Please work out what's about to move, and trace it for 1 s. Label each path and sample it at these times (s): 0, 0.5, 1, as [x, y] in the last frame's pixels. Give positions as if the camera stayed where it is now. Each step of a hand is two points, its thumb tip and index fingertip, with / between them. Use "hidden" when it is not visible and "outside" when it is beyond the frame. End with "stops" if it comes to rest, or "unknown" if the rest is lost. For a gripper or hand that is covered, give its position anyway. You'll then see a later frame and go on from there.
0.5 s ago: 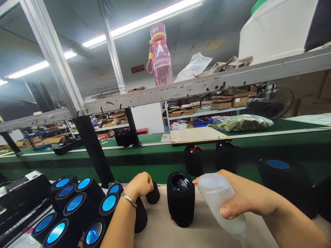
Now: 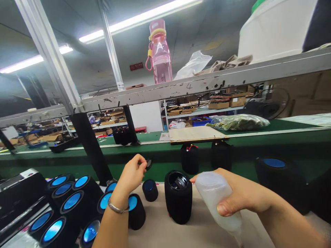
round blue and black speaker cap: [148, 165] [175, 177] [177, 178]
left hand: [146, 163]/[146, 165] [168, 177]/[169, 179] [170, 178]/[171, 180]

